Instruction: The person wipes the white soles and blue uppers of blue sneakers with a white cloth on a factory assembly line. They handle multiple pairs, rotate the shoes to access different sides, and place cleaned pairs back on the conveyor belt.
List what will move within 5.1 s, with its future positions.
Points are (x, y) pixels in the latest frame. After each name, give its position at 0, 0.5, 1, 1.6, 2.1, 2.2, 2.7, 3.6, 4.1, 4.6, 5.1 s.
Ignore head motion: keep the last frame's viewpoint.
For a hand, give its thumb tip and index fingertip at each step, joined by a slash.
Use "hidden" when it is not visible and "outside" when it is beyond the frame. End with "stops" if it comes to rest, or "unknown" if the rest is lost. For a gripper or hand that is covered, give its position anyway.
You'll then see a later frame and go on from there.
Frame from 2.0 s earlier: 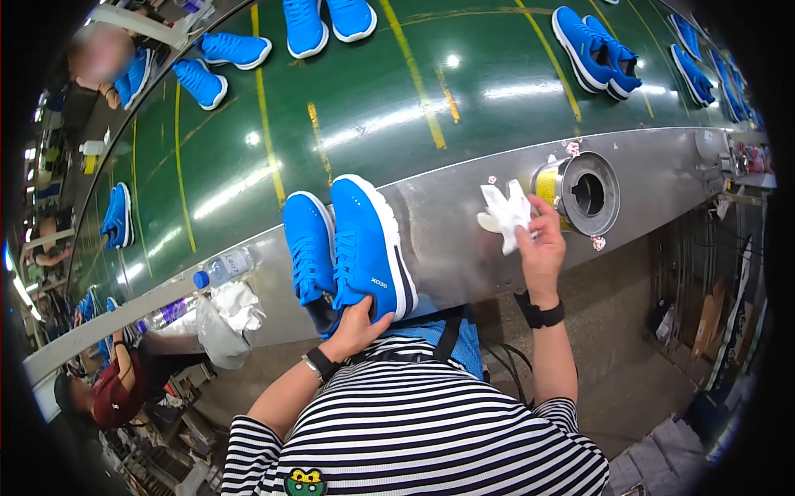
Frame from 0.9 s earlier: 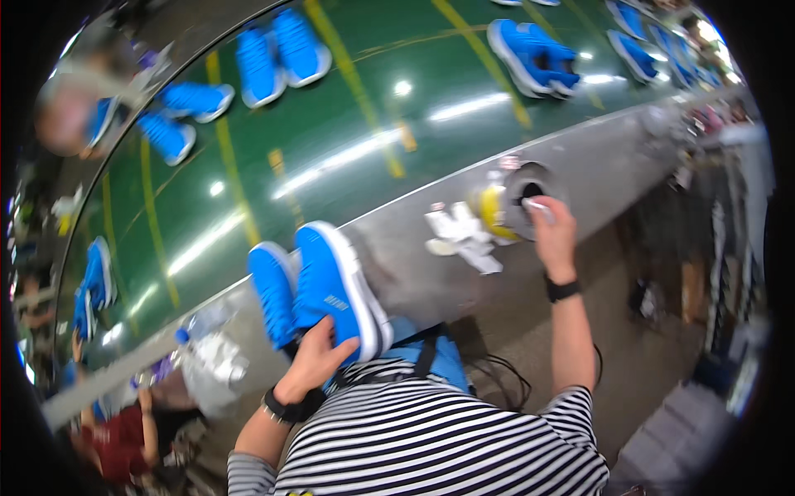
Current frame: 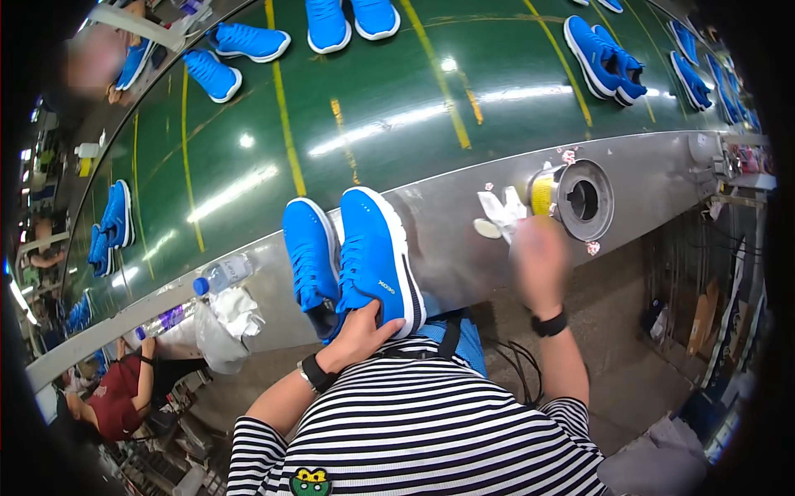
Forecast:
blue sneaker (right foot): (379, 260) (378, 261) (374, 259) (373, 253) (384, 235) (385, 235) (380, 234) (379, 243) (394, 248) stops
small white cloth: (507, 219) (393, 254) (385, 243) (386, 246) (460, 235) (473, 233) (390, 199) (462, 227) (437, 252) (413, 213) (411, 217)
left hand: (401, 321)/(381, 318) (399, 324)/(379, 325) (397, 323)/(378, 325) (397, 320)/(380, 322) (428, 313)/(416, 283) (423, 317)/(413, 286) (408, 297)/(409, 260) (392, 301)/(363, 258) (402, 307)/(381, 255) (408, 310)/(388, 255) (411, 309)/(390, 255)
right hand: (516, 234)/(518, 225) (399, 256)/(391, 253) (395, 247)/(384, 246) (392, 250)/(385, 245) (478, 238)/(476, 234) (476, 238)/(474, 233) (399, 203)/(393, 202) (462, 228)/(462, 221) (439, 242)/(433, 234) (400, 212)/(406, 210) (397, 214)/(404, 215)

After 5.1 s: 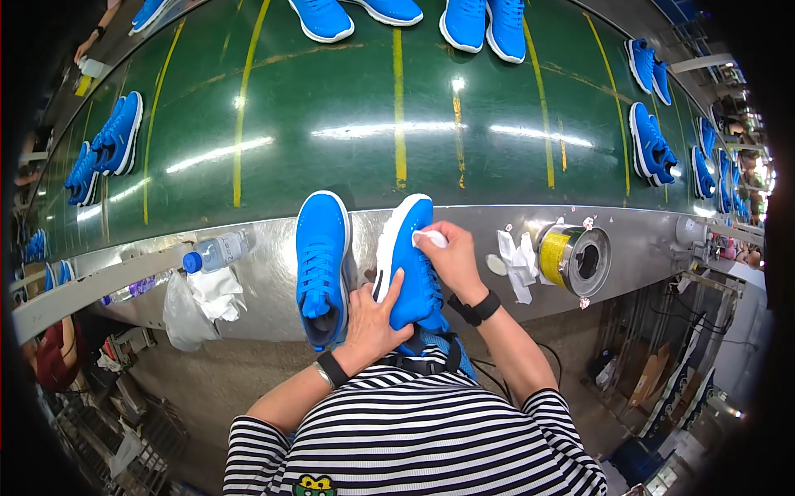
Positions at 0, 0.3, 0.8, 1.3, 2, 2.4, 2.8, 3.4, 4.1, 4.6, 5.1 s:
blue sneaker (right foot): (409, 265) (409, 266) (407, 265) (413, 271) (401, 261) (401, 260) (401, 260) (423, 255) (416, 248) (415, 246) (424, 252)
blue sneaker (left foot): (323, 267) (323, 267) (323, 267) (323, 267) (323, 267) (327, 262) (328, 257) (334, 260) (335, 255) (333, 254) (321, 260)
small white cloth: (431, 238) (430, 237) (431, 220) (455, 204) (492, 246) (516, 247) (508, 250) hidden hidden hidden hidden
left hand: (408, 326)/(403, 271) (406, 326)/(400, 270) (401, 322)/(395, 267) (401, 327)/(404, 278) (396, 307)/(375, 264) (351, 333)/(351, 311) (313, 303)/(290, 269) (322, 294)/(327, 277) (322, 290)/(327, 265) (316, 276)/(321, 262) (313, 299)/(294, 251)
right hand: (420, 231)/(424, 233) (416, 230)/(422, 232) (422, 217)/(429, 216) (450, 200)/(450, 202) (487, 245)/(484, 241) (522, 252)/(525, 247) (493, 274)/(507, 256) (434, 280)/(428, 260) (430, 275)/(426, 256) (431, 274)/(425, 253) (441, 282)/(446, 248)

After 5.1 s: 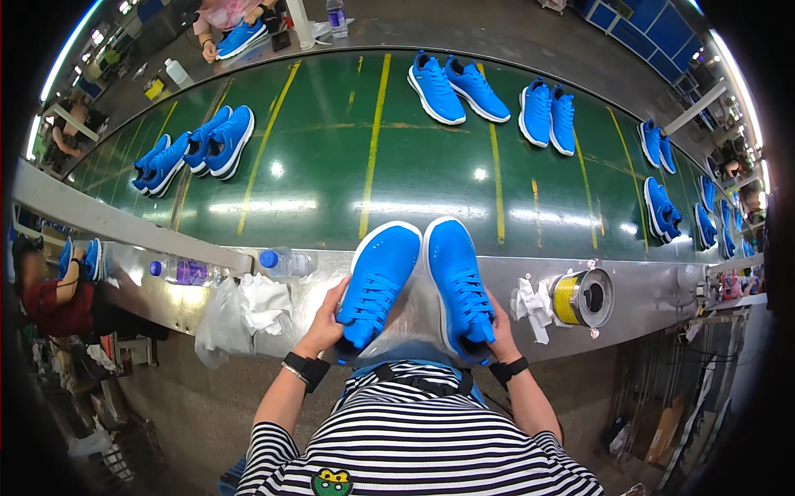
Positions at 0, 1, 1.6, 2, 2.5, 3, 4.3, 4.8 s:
blue sneaker (right foot): (460, 288) (437, 287) (455, 278) (460, 273) (456, 278) (463, 277) (471, 317) (451, 299)
blue sneaker (left foot): (375, 285) (384, 300) (375, 289) (365, 281) (356, 285) stops
left hand: (361, 320)/(351, 277) (362, 295)/(365, 289) (351, 271)/(365, 284) (329, 270)/(352, 276) (323, 295)/(318, 286) (431, 315)/(431, 296) (449, 321)/(499, 276) (451, 303)/(427, 280)
right hand: (472, 315)/(476, 288) (459, 293)/(459, 279) (485, 271)/(467, 277) (493, 270)/(468, 275) (489, 275)/(462, 276) (490, 284)/(473, 279) (478, 316)/(452, 316) (512, 300)/(487, 292)

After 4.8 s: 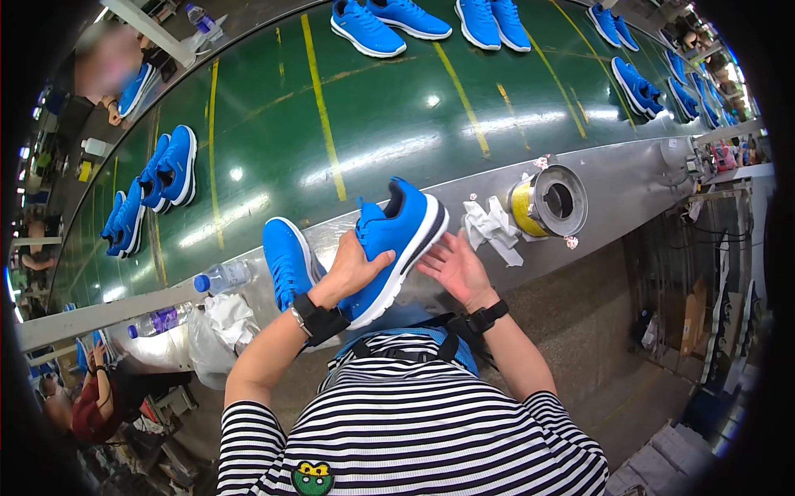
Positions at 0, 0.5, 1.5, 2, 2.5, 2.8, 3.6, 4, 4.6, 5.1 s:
blue sneaker (right foot): (391, 250) (379, 261) (379, 254) (372, 255) (377, 256) (376, 255) (378, 254) (368, 255) (366, 254) (382, 226)
small white cloth: hidden hidden (497, 218) (493, 234) (388, 211) (390, 231) (385, 209) (410, 241) (395, 277) (501, 216)
left hand: (390, 255)/(364, 239) (379, 264)/(351, 257) (376, 238)/(359, 231) (374, 240)/(357, 233) (379, 242)/(365, 243) (380, 243)/(368, 245) (379, 244)/(366, 245) (367, 244)/(353, 248) (367, 243)/(352, 246) (378, 257)/(374, 253)
right hand: (460, 231)/(432, 229) (405, 247)/(404, 227) (493, 232)/(503, 222) (494, 237)/(499, 234) (392, 217)/(389, 213) (395, 227)/(392, 223) (389, 217)/(383, 210) (406, 239)/(404, 235) (394, 271)/(391, 266) (504, 243)/(507, 220)

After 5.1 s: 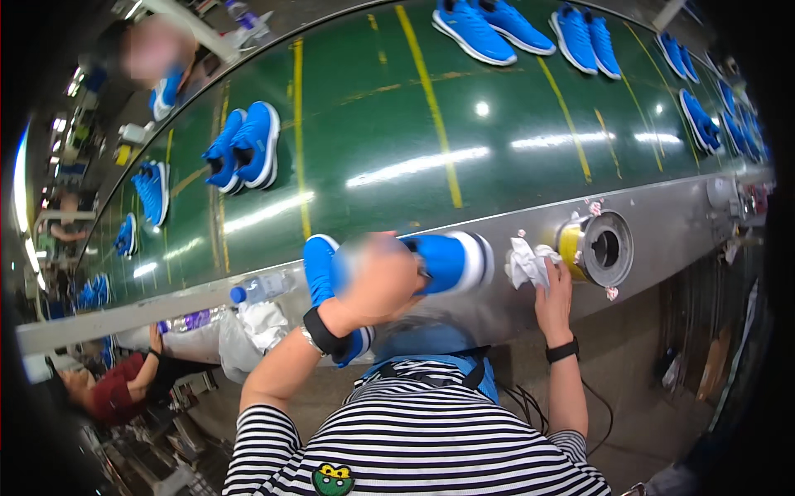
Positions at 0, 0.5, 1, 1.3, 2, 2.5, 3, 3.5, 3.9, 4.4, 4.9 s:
blue sneaker (right foot): (425, 264) (397, 274) (405, 268) (479, 174) (563, 111) stops
blue sneaker (left foot): (328, 285) (328, 285) (365, 272) (430, 203) (525, 116) stops
blue sneaker (right foot): (258, 144) (258, 144) (258, 144) (258, 144) (268, 134) (339, 235) (383, 289) (389, 283) (396, 285) (409, 300) (431, 282)
blue sneaker (left foot): (227, 150) (227, 150) (227, 150) (227, 150) (238, 135) (307, 228) (352, 276) stops
left hand: (417, 294)/(414, 289) (375, 338)/(384, 329) (361, 301)/(359, 287) (376, 242)/(370, 220) (280, 187)/(270, 166) (350, 309)/(351, 284) (377, 361)/(389, 339) (385, 364)/(385, 329) (412, 334)/(392, 283) (407, 329)/(398, 276) (415, 327)/(406, 275)
right hand: (543, 284)/(549, 260) (404, 352)/(400, 328) (380, 348)/(374, 322) (451, 250)/(459, 219) (520, 214)/(526, 191) (415, 271)/(431, 235) (415, 300)/(426, 273) (416, 240)/(427, 230) (420, 278)/(433, 254) (434, 278)/(443, 257) (503, 270)/(515, 257)

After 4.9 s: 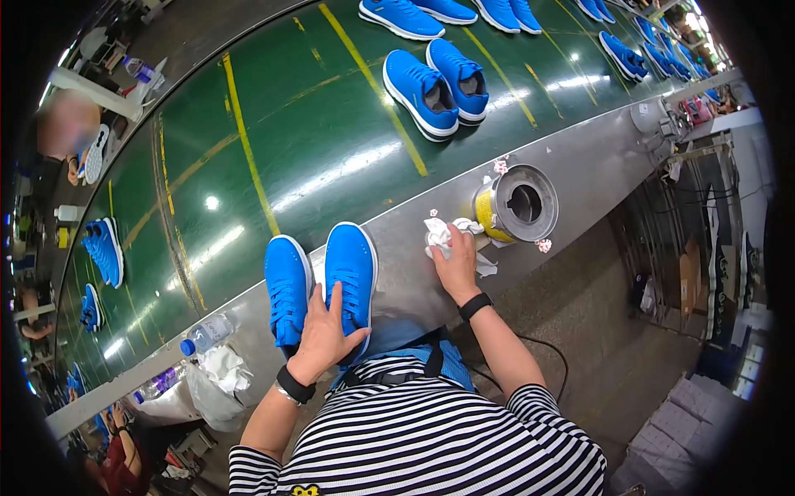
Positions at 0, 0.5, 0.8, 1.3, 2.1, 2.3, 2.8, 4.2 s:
blue sneaker (right foot): (349, 283) (347, 288) (338, 298) (336, 300) (338, 297) (335, 299) (333, 293) (328, 278)
large white cloth: (440, 237) (420, 258) (426, 258) (460, 242) (408, 254) stops
small oval off-white eraser pad: hidden hidden hidden hidden (454, 251) (446, 251) (345, 253) (347, 254)
left hand: (361, 329)/(337, 281) (358, 299)/(332, 244) (347, 309)/(325, 255) (349, 308)/(326, 254) (353, 306)/(328, 253) (356, 298)/(318, 254) (358, 297)/(321, 264) (359, 300)/(322, 262)
right hand: (434, 249)/(443, 233) (442, 260)/(444, 248) (450, 264)/(453, 253) (467, 245)/(467, 241) (451, 260)/(459, 249) (443, 256)/(448, 249) (346, 255)/(352, 252) (342, 252)/(351, 252)

